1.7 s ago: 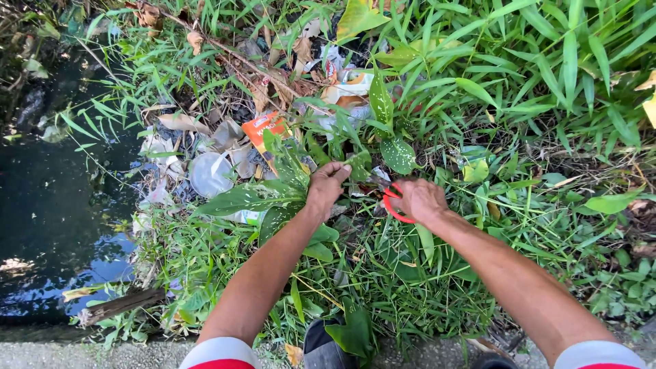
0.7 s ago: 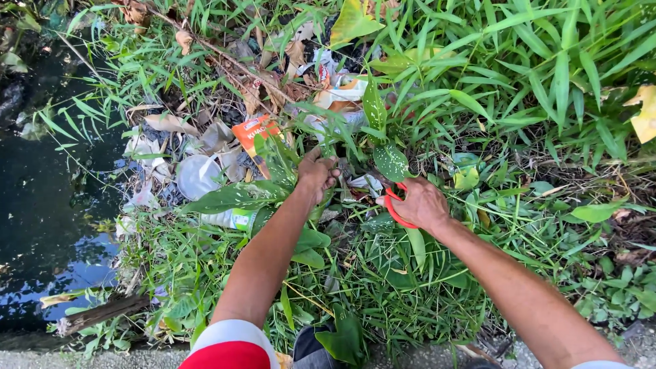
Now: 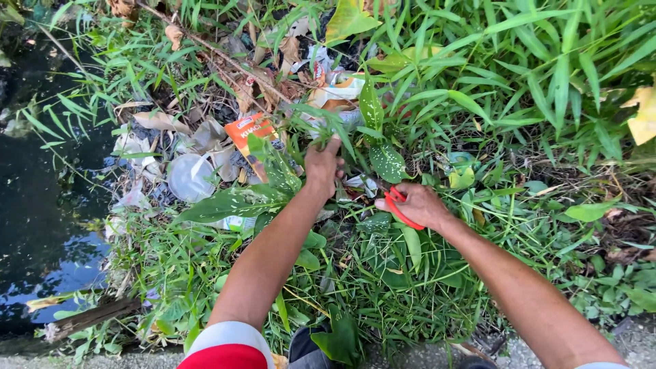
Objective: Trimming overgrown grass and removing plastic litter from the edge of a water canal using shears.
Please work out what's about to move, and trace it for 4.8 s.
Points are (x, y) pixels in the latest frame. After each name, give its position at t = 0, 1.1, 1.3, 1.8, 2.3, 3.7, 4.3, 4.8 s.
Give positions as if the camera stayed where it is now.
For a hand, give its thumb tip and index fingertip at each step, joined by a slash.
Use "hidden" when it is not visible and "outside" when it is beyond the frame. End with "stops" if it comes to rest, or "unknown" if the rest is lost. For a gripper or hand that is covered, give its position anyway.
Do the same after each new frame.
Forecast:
red-handled shears: (394, 200) (401, 206) (403, 204) (418, 205) (412, 211) (406, 192) (440, 207) (426, 195)
handful of green grass blades: (330, 128) (345, 189) (343, 192) (343, 152) (345, 138) (353, 174) (350, 117) (356, 117)
left hand: (340, 138)/(331, 138) (367, 193)/(365, 188) (365, 198)/(365, 192) (355, 172)/(345, 161) (357, 144)/(354, 147) (368, 188)/(363, 180) (364, 113)/(346, 98) (365, 112)/(364, 108)
right hand: (378, 208)/(395, 204) (387, 206)/(395, 216) (391, 212)/(400, 218) (404, 204)/(414, 213) (396, 205)/(401, 218) (394, 197)/(405, 206) (425, 210)/(434, 218) (421, 180)/(412, 204)

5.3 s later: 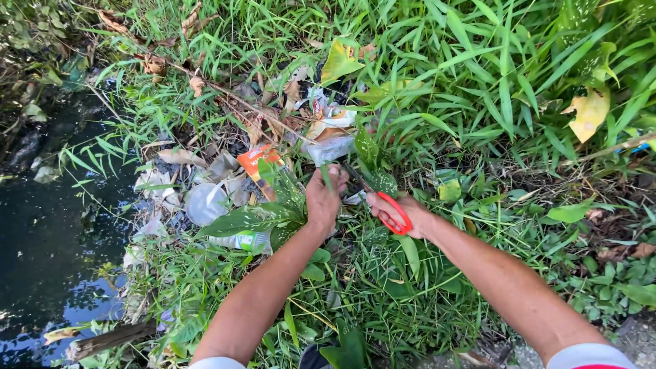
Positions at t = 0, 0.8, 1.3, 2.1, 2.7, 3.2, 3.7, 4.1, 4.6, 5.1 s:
red-handled shears: (381, 203) (464, 215) (505, 223) (493, 226) (487, 209) (525, 223) (598, 315) outside (602, 297) (526, 249)
left hand: (334, 168)/(339, 169) (386, 244)/(375, 235) (426, 227)/(437, 214) (543, 303)/(539, 286) (423, 233)/(425, 222) (419, 210)/(416, 197) (480, 203)/(474, 190) (551, 227)/(545, 179) (513, 219)/(512, 213) (526, 236)/(510, 188)
right hand: (369, 197)/(377, 215) (452, 227)/(476, 220) (492, 232)/(521, 200) (480, 228)/(499, 228) (480, 207)/(495, 205) (518, 226)/(530, 225) (585, 305)/(576, 316) outside (583, 300)/(621, 290) (509, 258)/(536, 236)

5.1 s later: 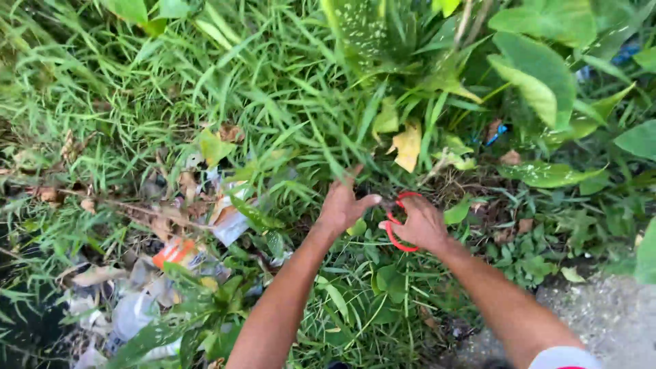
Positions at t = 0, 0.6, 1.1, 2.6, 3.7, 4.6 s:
red-handled shears: (395, 213) (427, 194) (409, 184) (410, 189) (396, 192) (387, 205)
left hand: (379, 202)/(359, 165) (361, 172)/(358, 173) (373, 187)/(373, 183) (352, 194)/(351, 193) (305, 203)/(295, 197) (313, 198)/(316, 195)
right hand: (383, 225)/(401, 198) (424, 210)/(431, 179) (405, 202)/(411, 168) (404, 204)/(415, 173) (389, 207)/(405, 183) (377, 217)/(394, 192)

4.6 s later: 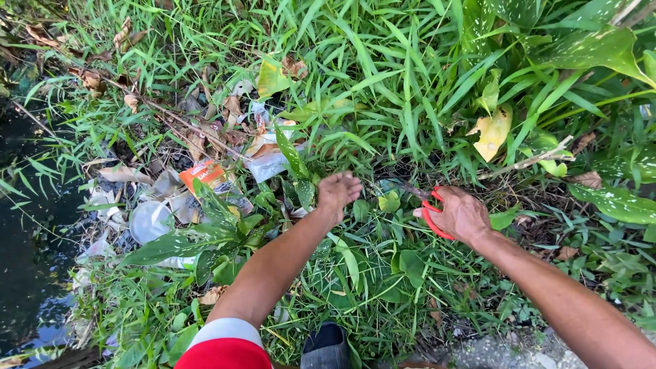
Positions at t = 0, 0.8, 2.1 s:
red-handled shears: (429, 205) (417, 192) (427, 204)
left hand: (351, 178)/(353, 175) (361, 199)/(365, 198) (361, 191)/(360, 187)
right hand: (416, 215)/(439, 192) (414, 207)/(423, 184) (416, 214)/(440, 194)

